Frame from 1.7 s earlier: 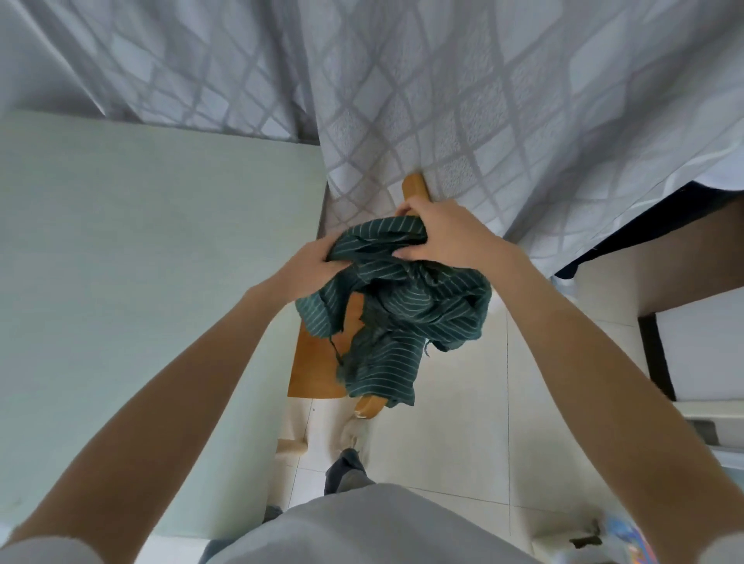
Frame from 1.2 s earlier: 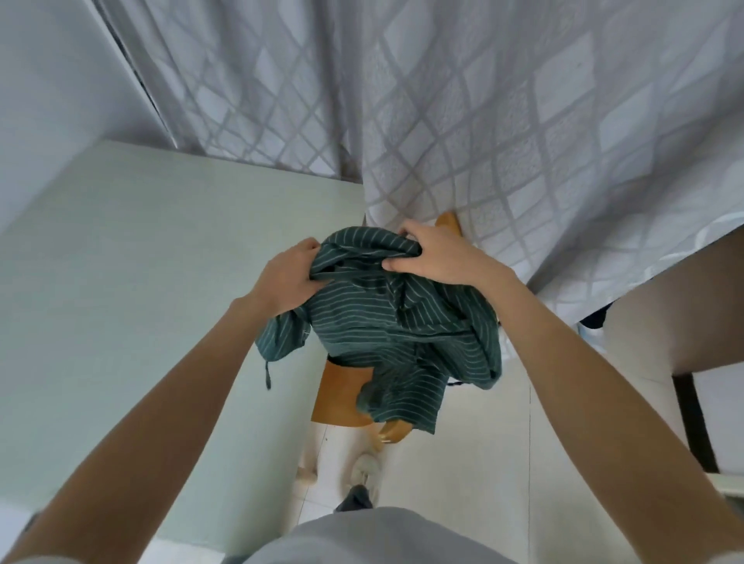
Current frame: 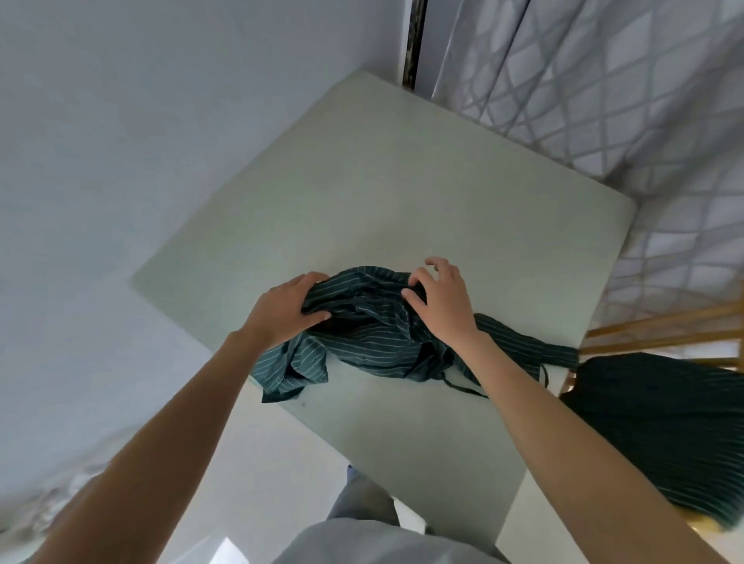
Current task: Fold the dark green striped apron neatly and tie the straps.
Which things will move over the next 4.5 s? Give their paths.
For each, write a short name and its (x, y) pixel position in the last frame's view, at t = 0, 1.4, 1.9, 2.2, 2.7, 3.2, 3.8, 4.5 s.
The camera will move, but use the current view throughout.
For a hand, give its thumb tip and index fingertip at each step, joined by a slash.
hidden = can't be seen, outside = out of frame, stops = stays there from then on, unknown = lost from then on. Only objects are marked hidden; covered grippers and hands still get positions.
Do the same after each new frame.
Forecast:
dark green striped apron: (370, 323) (380, 288) (371, 250) (374, 251) (375, 238) (378, 234) (404, 241) (415, 250)
left hand: (329, 310)/(327, 276) (285, 202)/(285, 201) (333, 161)/(322, 130) (351, 188)/(335, 162) (360, 181)/(348, 150) (471, 283)/(471, 257) (479, 313)/(481, 291) (497, 330)/(508, 287)
right hand: (402, 294)/(413, 286) (483, 187)/(485, 190) (435, 153)/(454, 124) (405, 180)/(423, 173) (416, 175)/(433, 156) (520, 293)/(537, 286) (582, 239)/(582, 229) (576, 317)/(586, 315)

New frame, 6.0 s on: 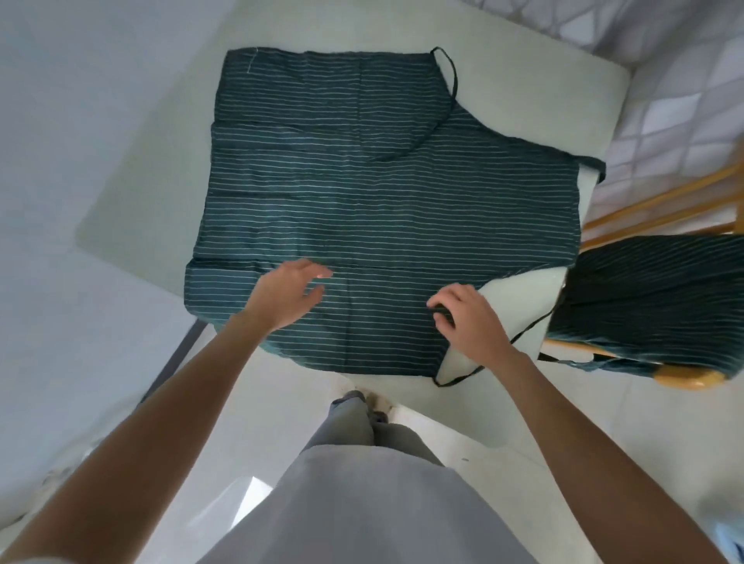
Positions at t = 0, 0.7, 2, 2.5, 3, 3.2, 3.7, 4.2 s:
dark green striped apron: (372, 215) (381, 205) (378, 187) (380, 215) (380, 232) (383, 234) (386, 249) (386, 272)
left hand: (324, 283)/(332, 272) (392, 151)/(393, 150) (382, 241)/(383, 225) (381, 377)/(364, 344) (266, 365)/(270, 356) (270, 358)/(278, 351) (252, 396)/(264, 379) (240, 345)/(238, 363)
right hand: (438, 313)/(432, 306) (447, 143)/(434, 128) (428, 259)/(430, 254) (421, 361)/(422, 362) (457, 347)/(455, 342) (472, 334)/(469, 327) (495, 327)/(496, 320) (505, 280)/(508, 280)

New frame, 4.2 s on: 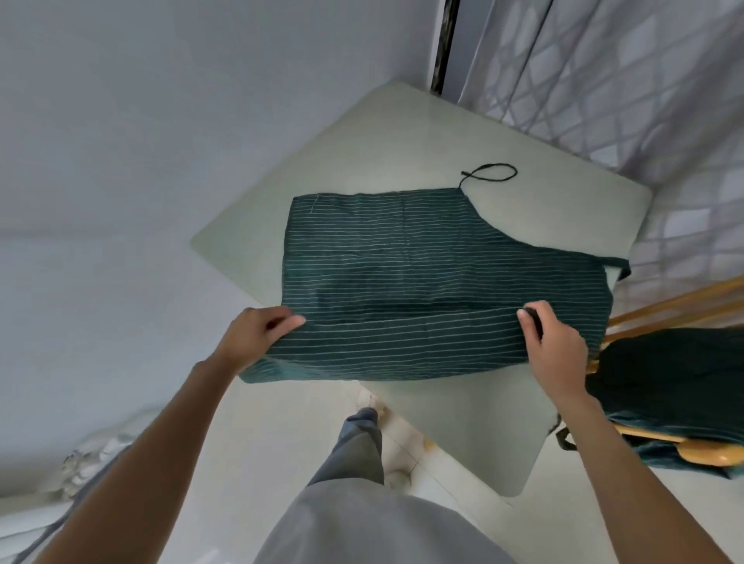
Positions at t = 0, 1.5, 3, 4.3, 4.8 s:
dark green striped apron: (424, 291) (408, 244) (404, 237) (413, 249) (403, 253)
left hand: (301, 318)/(294, 334) (349, 189)/(348, 184) (471, 257)/(476, 251) (486, 309)/(489, 272) (344, 311)/(334, 282)
right hand: (523, 312)/(527, 315) (461, 187)/(471, 183) (544, 241)/(548, 243) (516, 336)/(532, 316) (398, 317)/(402, 297)

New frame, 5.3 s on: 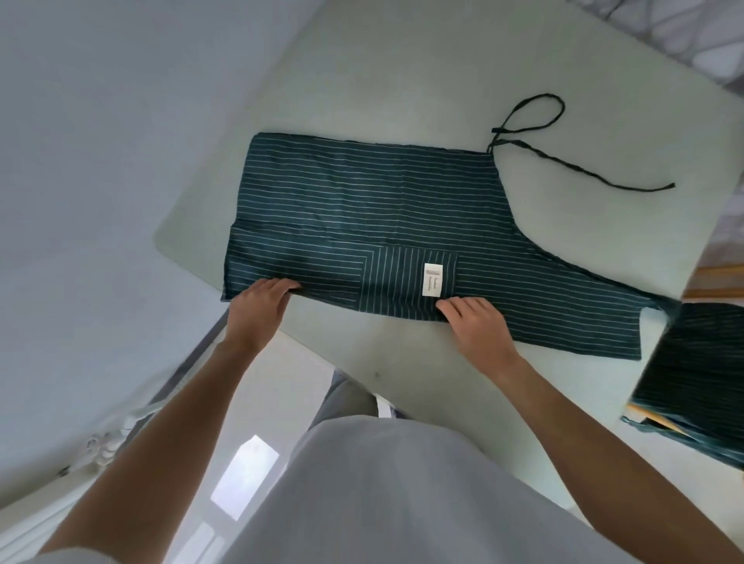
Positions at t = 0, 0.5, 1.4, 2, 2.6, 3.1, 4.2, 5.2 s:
dark green striped apron: (424, 238) (403, 210) (409, 199) (416, 195) (422, 213) (422, 217) (439, 241) (521, 255)
left hand: (288, 292)/(294, 284) (265, 186)/(264, 184) (323, 163)/(324, 154) (443, 246)/(444, 241) (463, 266)/(463, 226) (472, 269)/(469, 231) (252, 214)/(237, 211) (536, 295)/(542, 262)
right hand: (453, 317)/(443, 306) (464, 189)/(473, 187) (455, 181)/(465, 160) (580, 275)/(578, 278) (613, 250)/(614, 257) (609, 269)/(626, 268) (370, 259)/(388, 223) (594, 293)/(594, 283)

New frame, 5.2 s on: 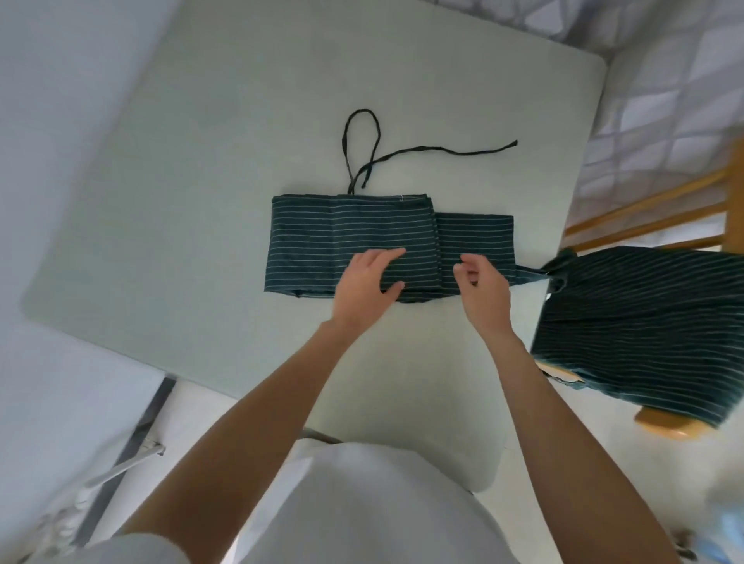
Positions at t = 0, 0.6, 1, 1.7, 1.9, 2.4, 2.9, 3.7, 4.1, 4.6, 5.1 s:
dark green striped apron: (378, 244) (377, 244) (409, 261) (420, 257) (421, 257) (419, 256) (424, 255) (447, 245) (450, 242) (445, 243) (456, 215)
left hand: (401, 281)/(400, 247) (298, 285)/(278, 261) (304, 300)/(321, 272) (312, 292)/(327, 267) (331, 225)/(336, 202) (351, 323)/(344, 297) (349, 312)/(350, 307) (430, 189)/(430, 186) (436, 191)/(438, 180) (402, 278)/(414, 240) (429, 193)/(411, 195)
right hand: (458, 266)/(462, 256) (432, 229)/(440, 232) (500, 255)/(510, 256) (513, 251)/(535, 220) (462, 271)/(470, 254) (465, 288)/(451, 264) (450, 311)/(451, 282) (487, 284)/(486, 290) (492, 274)/(496, 277) (481, 307)/(475, 270) (506, 212)/(507, 234)

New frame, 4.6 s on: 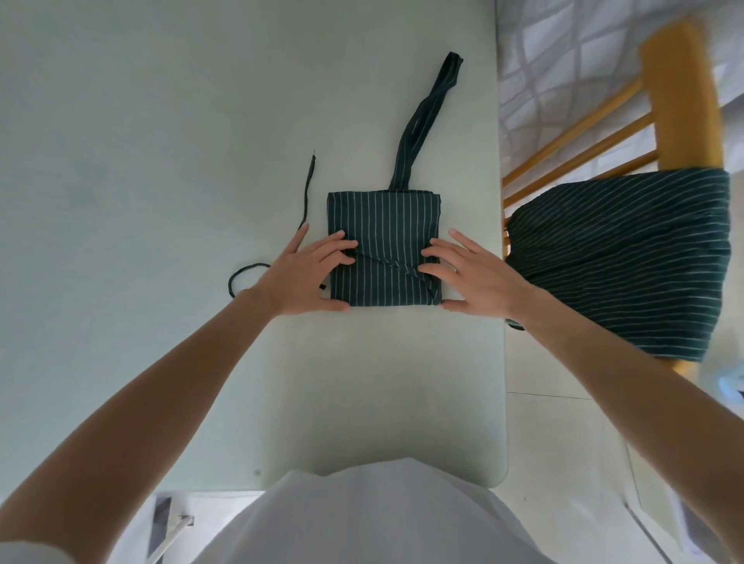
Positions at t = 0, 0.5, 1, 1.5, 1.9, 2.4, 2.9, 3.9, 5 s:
dark green striped apron: (385, 249) (386, 217) (384, 282) (357, 320) (355, 319) (348, 314) (361, 341) (401, 276) (402, 342)
left hand: (351, 303)/(352, 255) (347, 205)/(332, 210) (392, 258)/(393, 232) (383, 308)/(374, 266) (369, 339)/(330, 301) (353, 348)/(323, 297) (354, 360)/(347, 330) (293, 351)/(294, 344) (356, 329)/(359, 317)
right hand: (443, 300)/(426, 264) (437, 196)/(445, 218) (424, 289)/(425, 280) (394, 329)/(396, 309) (380, 322)/(370, 296) (373, 333)/(360, 284) (380, 354)/(374, 321) (405, 306)/(423, 276) (432, 326)/(407, 305)

